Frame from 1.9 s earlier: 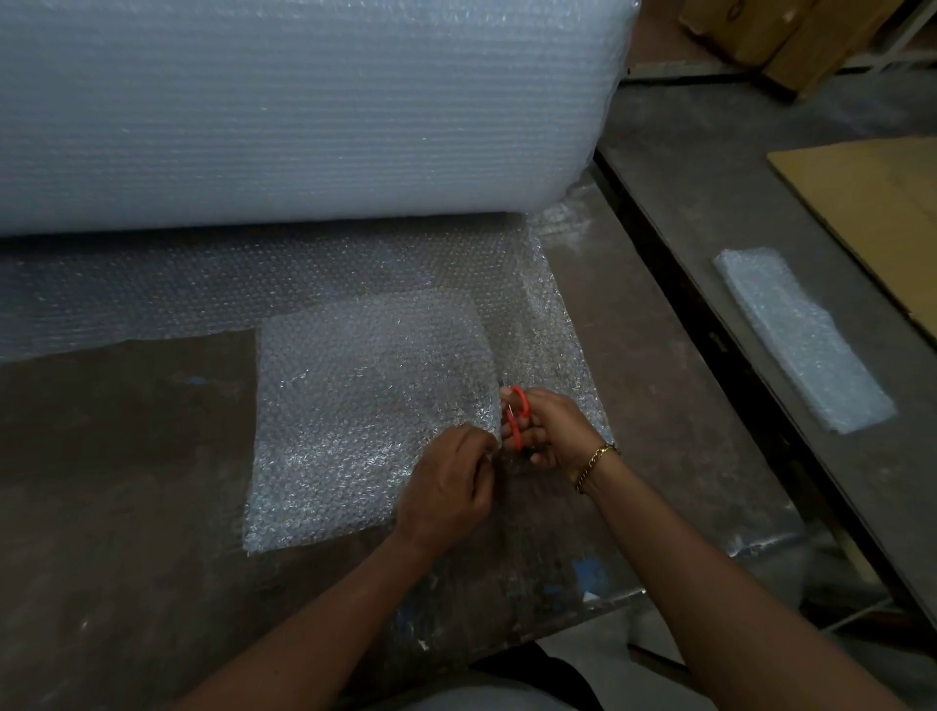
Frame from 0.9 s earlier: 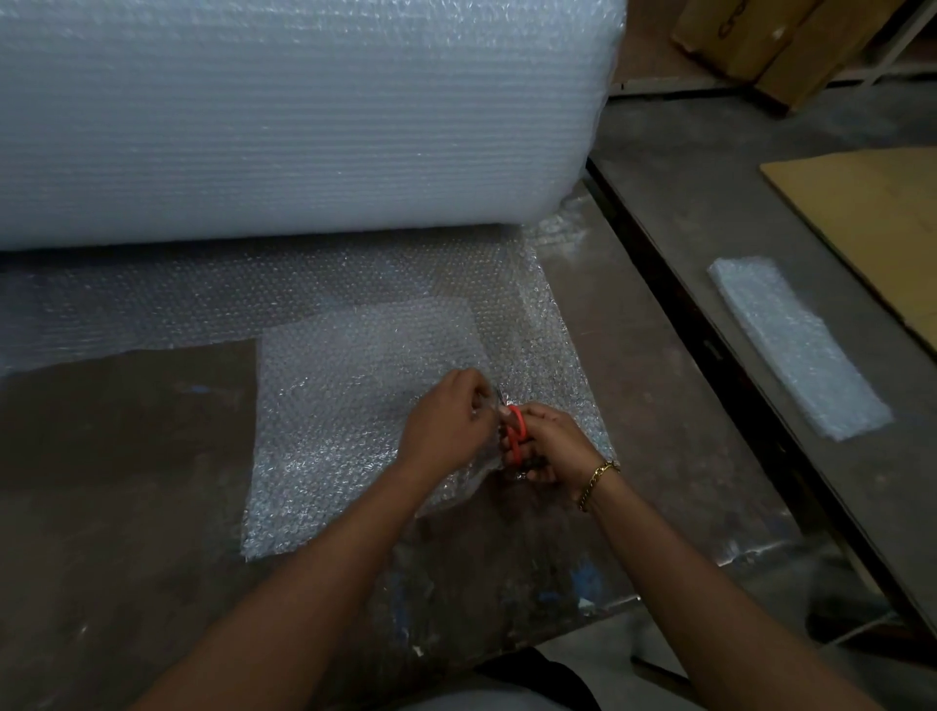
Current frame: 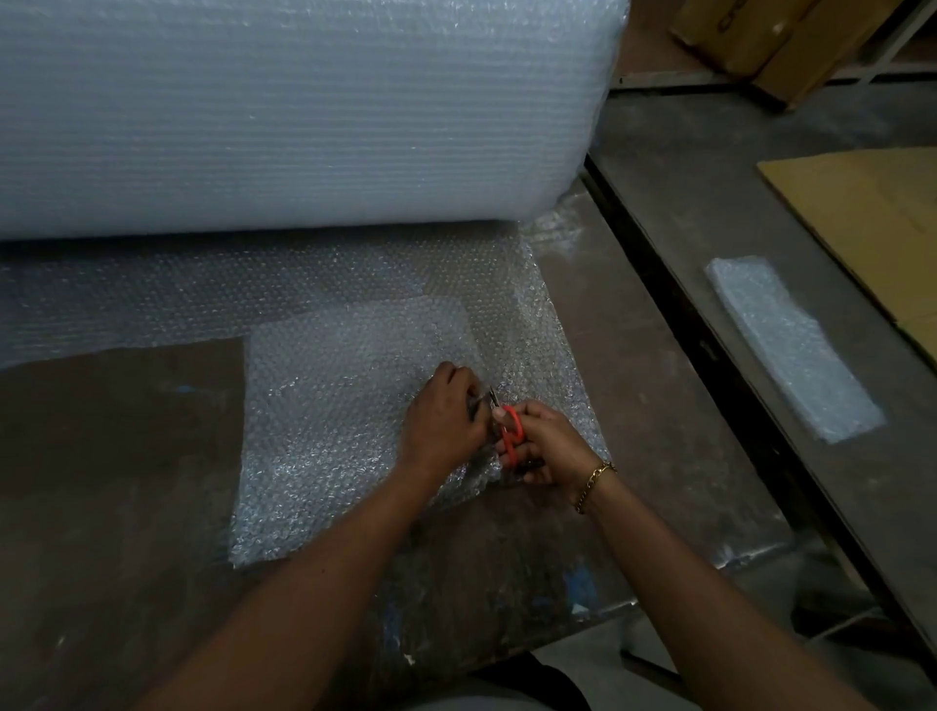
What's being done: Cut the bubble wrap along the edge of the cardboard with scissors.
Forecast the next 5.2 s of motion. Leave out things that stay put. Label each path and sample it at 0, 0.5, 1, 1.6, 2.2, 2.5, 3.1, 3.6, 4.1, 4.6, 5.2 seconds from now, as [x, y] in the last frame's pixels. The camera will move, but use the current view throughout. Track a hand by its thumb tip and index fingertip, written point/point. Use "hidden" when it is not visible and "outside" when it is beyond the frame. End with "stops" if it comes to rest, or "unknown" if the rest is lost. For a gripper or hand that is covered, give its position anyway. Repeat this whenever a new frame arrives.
orange-handled scissors: [508, 430] [499, 423] [505, 423] [501, 424] [496, 406] [494, 408] [493, 400] [493, 392] stops
right hand: [494, 408]/[498, 421] [483, 402]/[487, 416] [490, 399]/[494, 415] [486, 407]/[490, 416] [481, 384]/[483, 399] [477, 393]/[480, 400] [475, 383]/[480, 392] [478, 371]/[481, 384] stops

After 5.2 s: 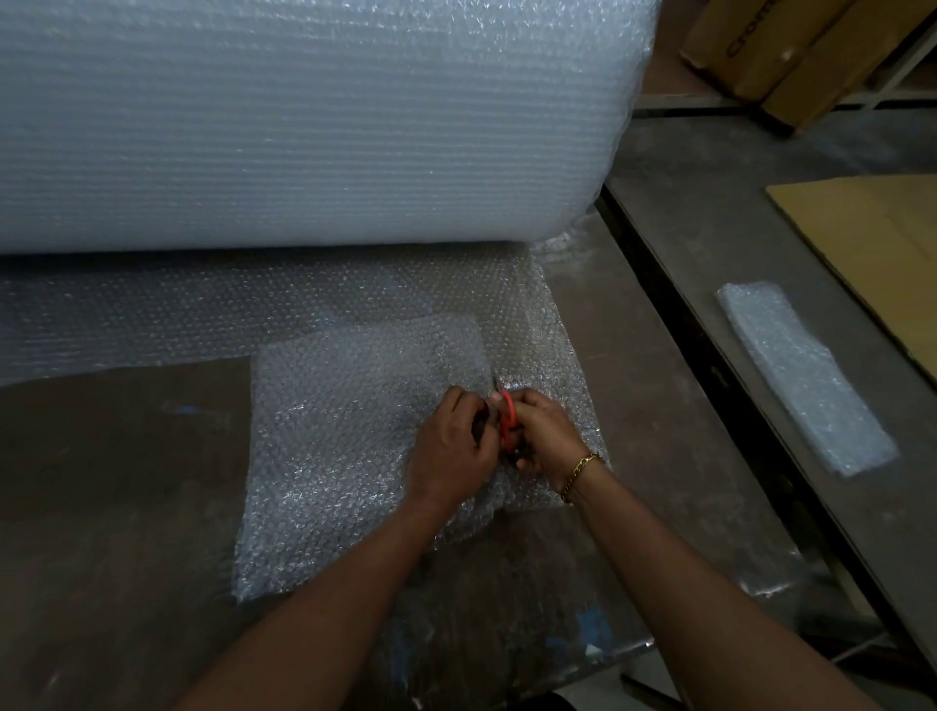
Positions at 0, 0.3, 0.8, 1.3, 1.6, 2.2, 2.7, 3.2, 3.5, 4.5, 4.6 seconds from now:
orange-handled scissors: [508, 413] [506, 407] [505, 405] [503, 403] [503, 402] [500, 400] [500, 393] [500, 392] [498, 387] [496, 376] [496, 376]
right hand: [490, 395]/[494, 405] [489, 387]/[494, 400] [489, 387]/[495, 401] [487, 388]/[489, 399] [488, 385]/[490, 396] [486, 391]/[489, 391] [482, 371]/[491, 388] [490, 390]/[487, 386] [482, 368]/[492, 388] [480, 358]/[491, 373] [480, 362]/[489, 373]

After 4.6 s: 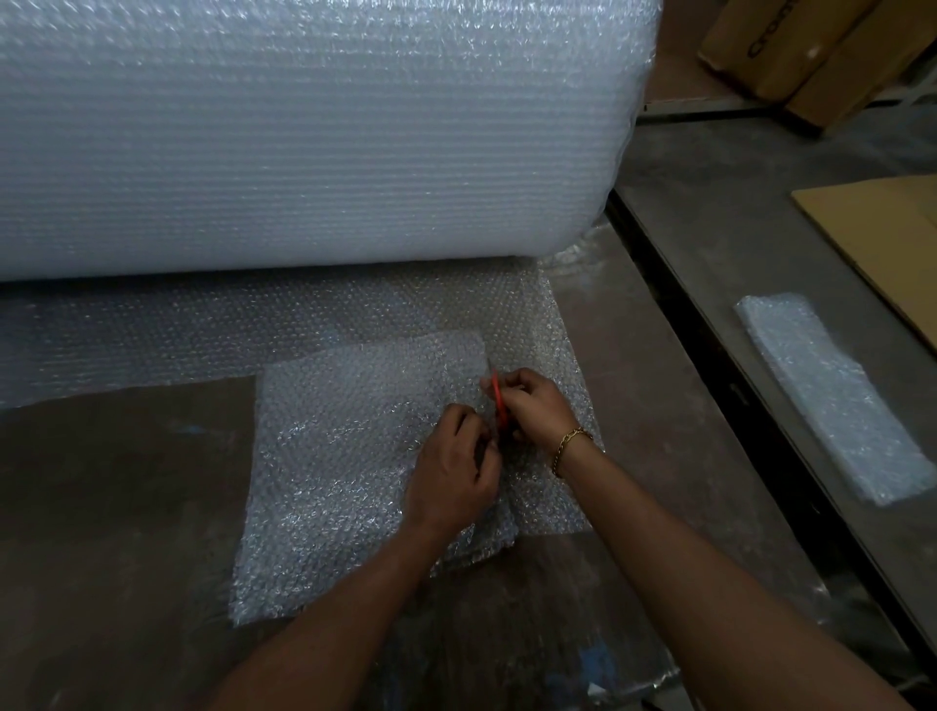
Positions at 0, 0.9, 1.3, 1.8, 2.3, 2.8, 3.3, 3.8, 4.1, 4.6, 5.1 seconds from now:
orange-handled scissors: [498, 396] [498, 396] [499, 390] [501, 393] [498, 383] [497, 383] [495, 378] [495, 381] [494, 373] stops
right hand: [481, 381]/[492, 392] [483, 383]/[492, 389] [482, 369]/[496, 386] [491, 382]/[493, 384] [478, 359]/[490, 376] [479, 374]/[486, 382] [475, 358]/[491, 374] [478, 369]/[488, 376] [475, 354]/[491, 371] [478, 356]/[491, 369] [475, 345]/[489, 367]

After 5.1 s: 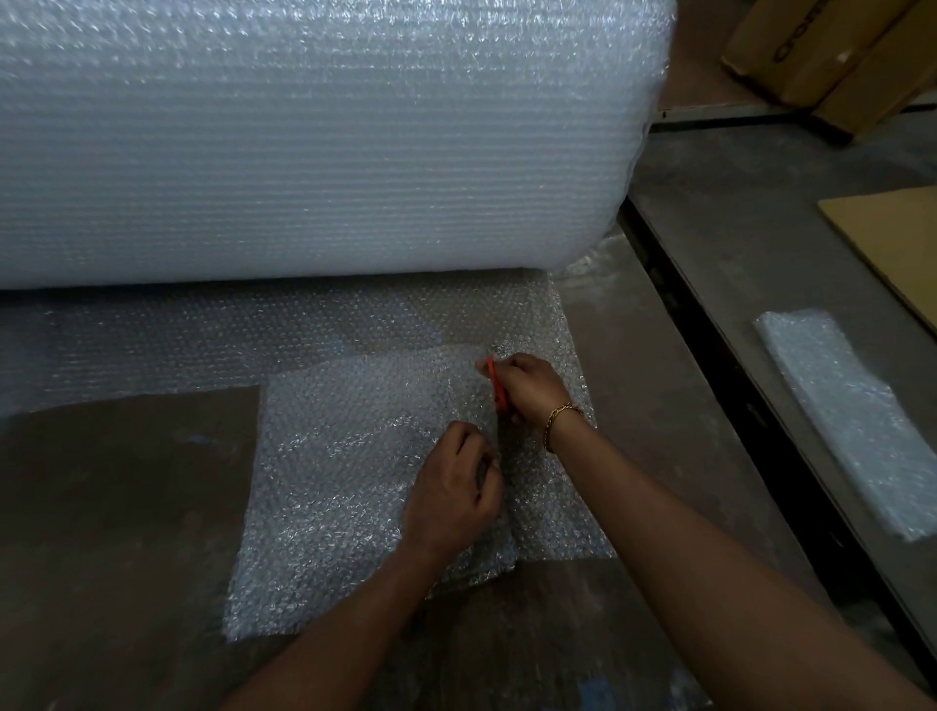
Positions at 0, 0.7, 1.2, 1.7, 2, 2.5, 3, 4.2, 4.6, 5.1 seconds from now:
orange-handled scissors: [496, 383] [506, 391] [500, 375] [497, 381] [500, 383] [537, 418] [555, 394] [527, 346] [519, 343] [519, 344]
left hand: [493, 460]/[488, 458] [491, 459]/[487, 456] [489, 458]/[487, 457] [489, 458]/[488, 455] [490, 460]/[488, 456] [499, 458]/[489, 456] [502, 426]/[489, 414] [484, 373]/[474, 366] [484, 377]/[477, 370] [484, 372]/[479, 360]
right hand: [479, 360]/[493, 383] [494, 367]/[492, 391] [486, 350]/[492, 373] [481, 369]/[487, 379] [482, 360]/[499, 378] [520, 398]/[526, 412] [538, 381]/[537, 389] [514, 339]/[519, 366] [502, 335]/[508, 362] [502, 336]/[509, 362]

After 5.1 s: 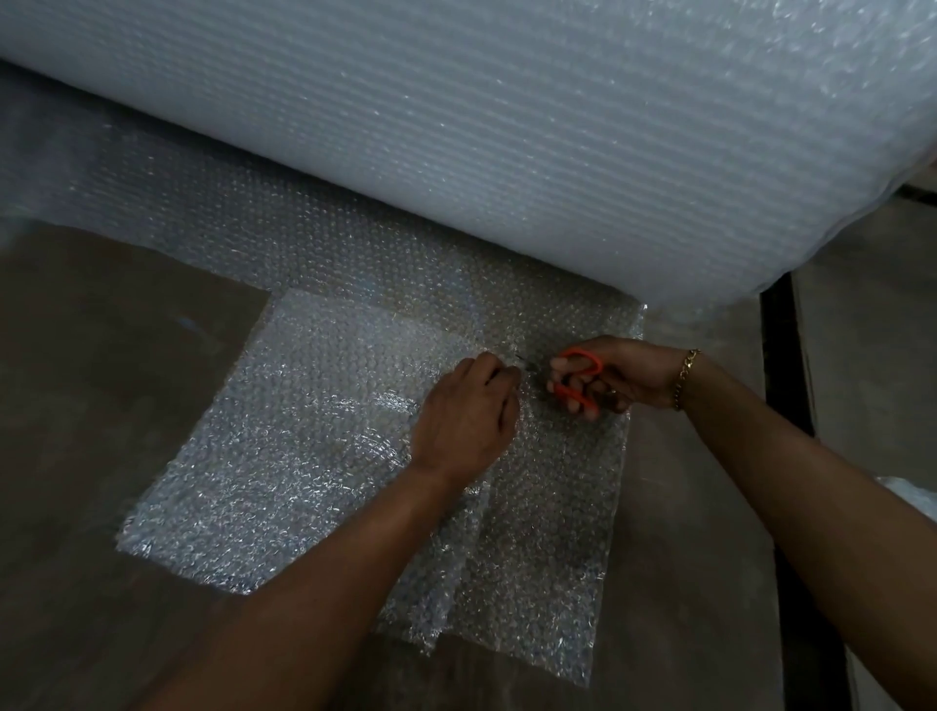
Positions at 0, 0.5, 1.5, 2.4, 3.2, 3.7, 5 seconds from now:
orange-handled scissors: [567, 377] [568, 370] [562, 366] [558, 363] [552, 361] [550, 362] [544, 361]
right hand: [551, 361]/[546, 388] [551, 358]/[549, 380] [545, 357]/[544, 374] [540, 357]/[539, 370] [536, 357]/[533, 368] [533, 359]/[532, 367] [523, 357]/[527, 366]

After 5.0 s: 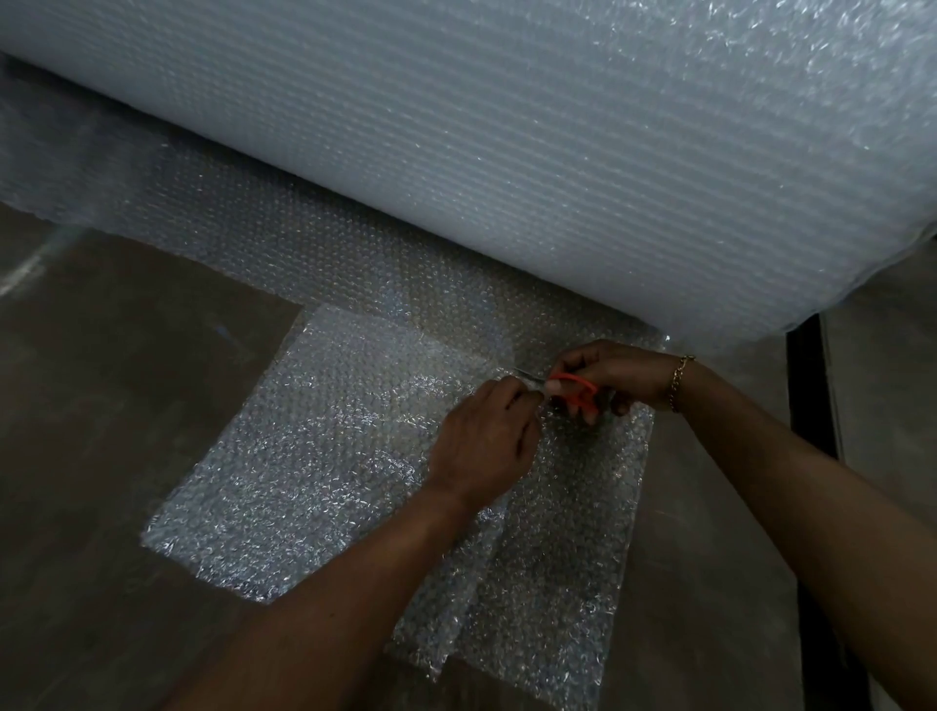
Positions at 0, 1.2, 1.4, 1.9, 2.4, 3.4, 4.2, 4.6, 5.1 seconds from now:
orange-handled scissors: [565, 388] [561, 385] [556, 382] [553, 383] [554, 384] [546, 375] stops
right hand: [545, 384]/[548, 392] [538, 384]/[544, 389] [533, 380]/[541, 389] [528, 377]/[536, 387] [537, 382]/[538, 386] [517, 370]/[525, 383] [519, 373]/[525, 383] [527, 379]/[526, 383] [517, 368]/[520, 382]

